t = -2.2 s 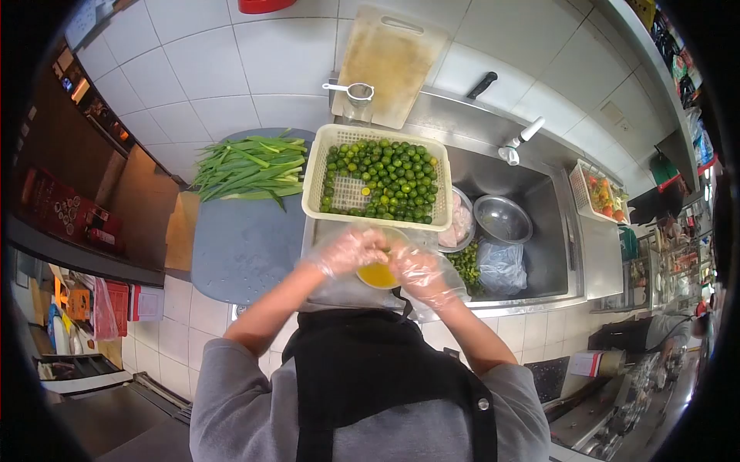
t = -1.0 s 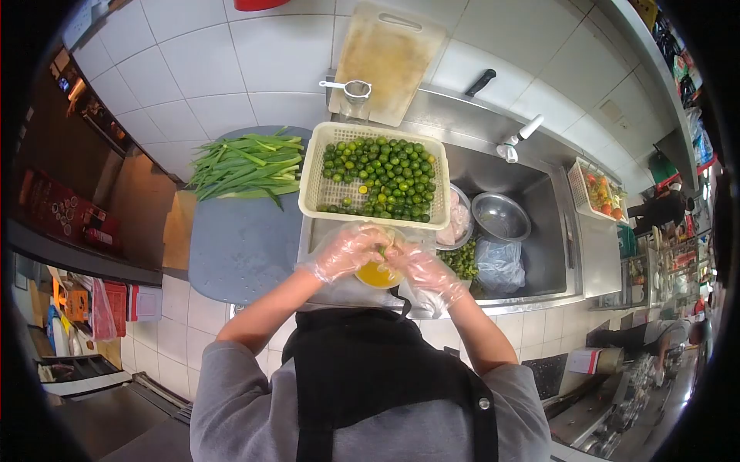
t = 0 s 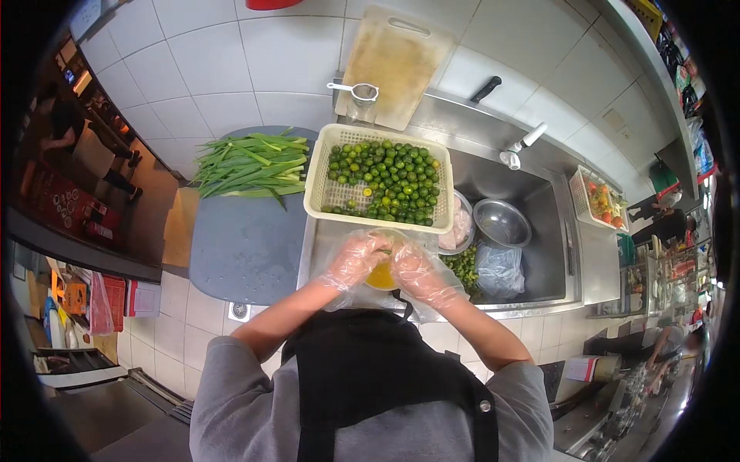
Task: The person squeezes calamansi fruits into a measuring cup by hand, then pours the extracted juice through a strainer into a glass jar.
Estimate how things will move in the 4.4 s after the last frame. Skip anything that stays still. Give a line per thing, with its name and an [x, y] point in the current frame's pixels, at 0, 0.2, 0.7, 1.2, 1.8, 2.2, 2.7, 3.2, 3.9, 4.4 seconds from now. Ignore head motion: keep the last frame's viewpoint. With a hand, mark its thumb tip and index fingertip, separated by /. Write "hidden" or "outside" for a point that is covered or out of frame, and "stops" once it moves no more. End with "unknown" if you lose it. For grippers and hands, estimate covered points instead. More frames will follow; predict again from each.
small green calamansi: hidden hidden hidden hidden hidden [364, 196] [388, 244] [385, 258] stops
left hand: [384, 255]/[391, 244] [385, 259]/[390, 249] [386, 259]/[385, 254] [387, 262]/[387, 256] [377, 191]/[376, 185] [363, 201]/[368, 191] [389, 248]/[396, 236] [383, 251]/[383, 252] stops
right hand: [392, 257]/[389, 248] [395, 261]/[393, 252] [389, 262]/[395, 259] [399, 262]/[393, 253] [477, 257]/[480, 247] [469, 259]/[474, 249] [397, 244]/[392, 242] [389, 260]/[388, 257] [391, 271]/[396, 263] [388, 263]/[387, 255]

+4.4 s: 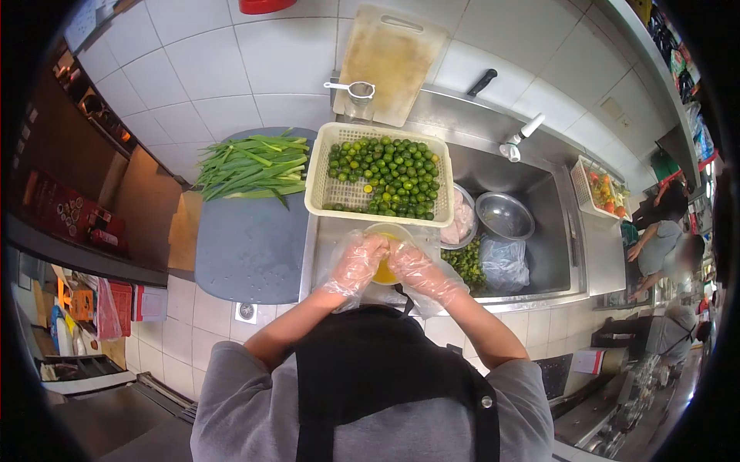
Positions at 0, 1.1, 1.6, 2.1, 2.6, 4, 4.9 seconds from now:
small green calamansi: hidden hidden [396, 201] [390, 245] [392, 249] [377, 236] [384, 240]
left hand: [382, 247]/[384, 244] [363, 179]/[367, 173] [399, 211]/[406, 195] [385, 249]/[391, 234] [386, 248]/[389, 244] [372, 241]/[375, 233] [378, 242]/[375, 240]
right hand: [389, 257]/[388, 249] [495, 245]/[498, 228] [419, 233]/[418, 215] [392, 254]/[394, 240] [396, 251]/[393, 249] [381, 238]/[379, 222] [390, 237]/[388, 238]

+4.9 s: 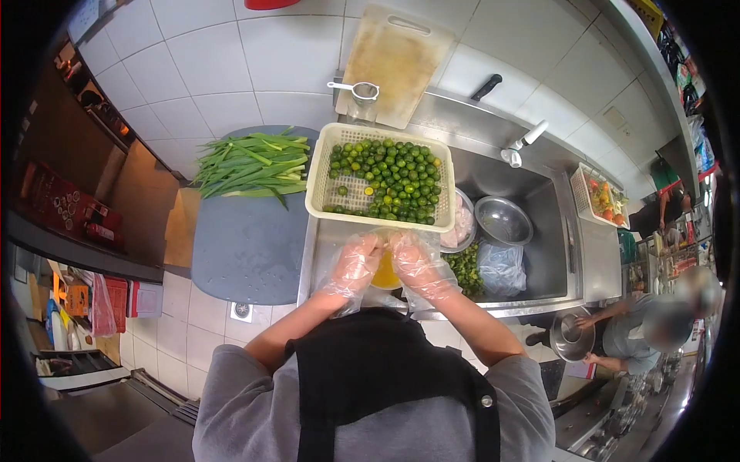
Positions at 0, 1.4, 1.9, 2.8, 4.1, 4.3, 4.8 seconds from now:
small green calamansi: hidden hidden [394, 226] [390, 249] [391, 253] [389, 256] [385, 249]
left hand: [379, 247]/[377, 244] [346, 188]/[349, 186] [386, 228]/[392, 214] [386, 254]/[386, 243] [387, 256]/[386, 249] [386, 253]/[385, 246] [385, 249]/[382, 242]
right hand: [392, 242]/[390, 243] [495, 259]/[508, 252] [413, 236]/[411, 217] [392, 257]/[394, 244] [395, 255]/[391, 252] [390, 252]/[386, 249] [386, 251]/[388, 246]

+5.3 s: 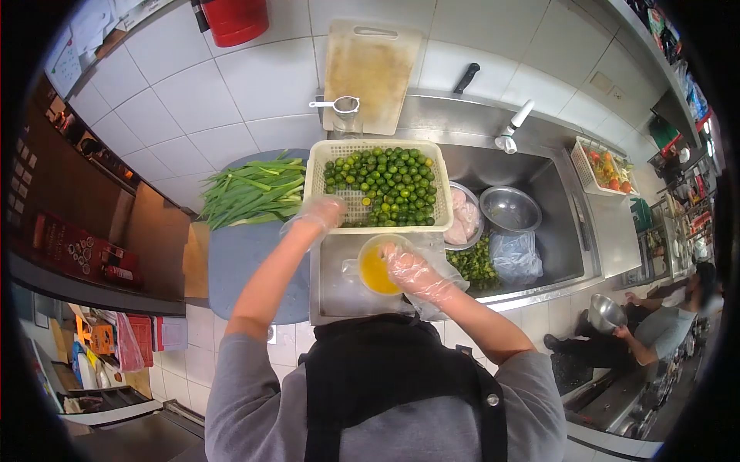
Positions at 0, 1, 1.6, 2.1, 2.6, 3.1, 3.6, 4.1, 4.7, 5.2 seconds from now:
small green calamansi: hidden [390, 239] [386, 262] [383, 257] [386, 257] hidden hidden hidden hidden hidden
small green calamansi: hidden hidden hidden hidden hidden hidden hidden [392, 240] [388, 259] [387, 260]
left hand: [337, 212]/[335, 207] [385, 250]/[388, 229] [379, 267]/[389, 251] [379, 258]/[385, 248] [380, 255]/[389, 248] [340, 182]/[345, 176] [358, 191]/[360, 181] [388, 245]/[390, 231] [388, 264]/[391, 252] [385, 264]/[389, 253]
right hand: [389, 257]/[386, 252] [407, 255]/[405, 236] [390, 263]/[382, 256] [392, 254]/[382, 244] [390, 256]/[391, 247] [388, 261]/[383, 256] [446, 247]/[446, 240] [397, 248]/[397, 231] [391, 258]/[386, 252] [393, 264]/[388, 259]

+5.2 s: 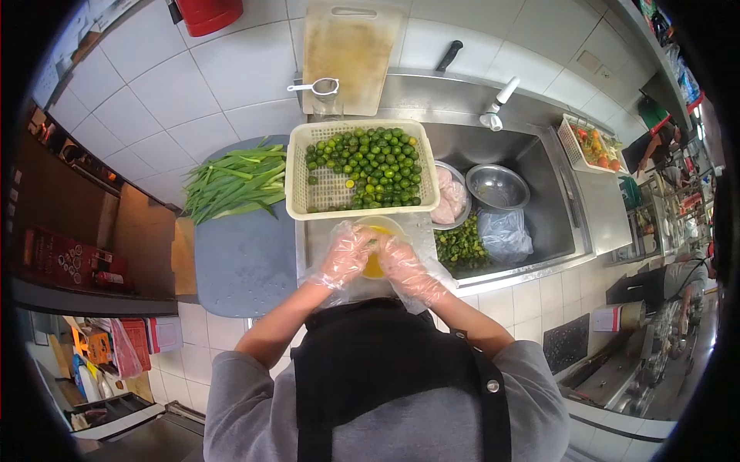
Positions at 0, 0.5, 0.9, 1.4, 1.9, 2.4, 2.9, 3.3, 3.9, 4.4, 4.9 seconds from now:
small green calamansi: hidden hidden hidden hidden hidden hidden [369, 229] [372, 241] [374, 231] [369, 242] [398, 236]
left hand: [372, 247]/[376, 235] [366, 238]/[371, 227] [367, 247]/[371, 240] [366, 247]/[367, 241] [364, 202]/[361, 195] [374, 190]/[370, 184] [365, 234]/[371, 224] [365, 244]/[374, 232] [371, 233]/[371, 222] [368, 241]/[370, 235] [381, 258]/[377, 251]
right hand: [380, 247]/[375, 242] [380, 239]/[375, 226] [376, 252]/[378, 245] [374, 250]/[379, 246] [468, 222]/[471, 219] [405, 202]/[403, 190] [377, 227]/[375, 227] [377, 238]/[381, 236] [380, 238]/[380, 227] [373, 243]/[370, 240] [401, 243]/[394, 235]

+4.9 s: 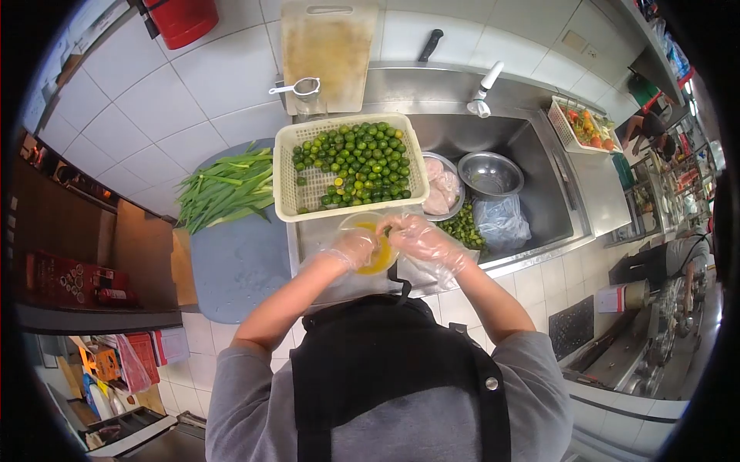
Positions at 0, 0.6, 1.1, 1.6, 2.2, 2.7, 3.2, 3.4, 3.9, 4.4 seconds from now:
small green calamansi: [387, 231] [382, 223] [363, 238] hidden hidden hidden hidden hidden hidden hidden
small green calamansi: hidden hidden hidden hidden hidden hidden [369, 175] [356, 208] [356, 226] [365, 237]
left hand: [373, 255]/[370, 248] [362, 246]/[362, 242] [348, 243]/[355, 234] [350, 234]/[350, 232] [371, 231]/[374, 238] [383, 247]/[380, 237] [353, 225]/[353, 209] [349, 220]/[351, 200] [355, 233]/[355, 216] [361, 245]/[354, 231]
right hand: [391, 238]/[384, 230] [385, 229]/[384, 223] [367, 238]/[372, 237] [371, 231]/[370, 230] [406, 220]/[399, 217] [378, 167]/[373, 164] [375, 174]/[377, 169] [363, 202]/[360, 215] [363, 216]/[358, 216] [373, 241]/[370, 230]

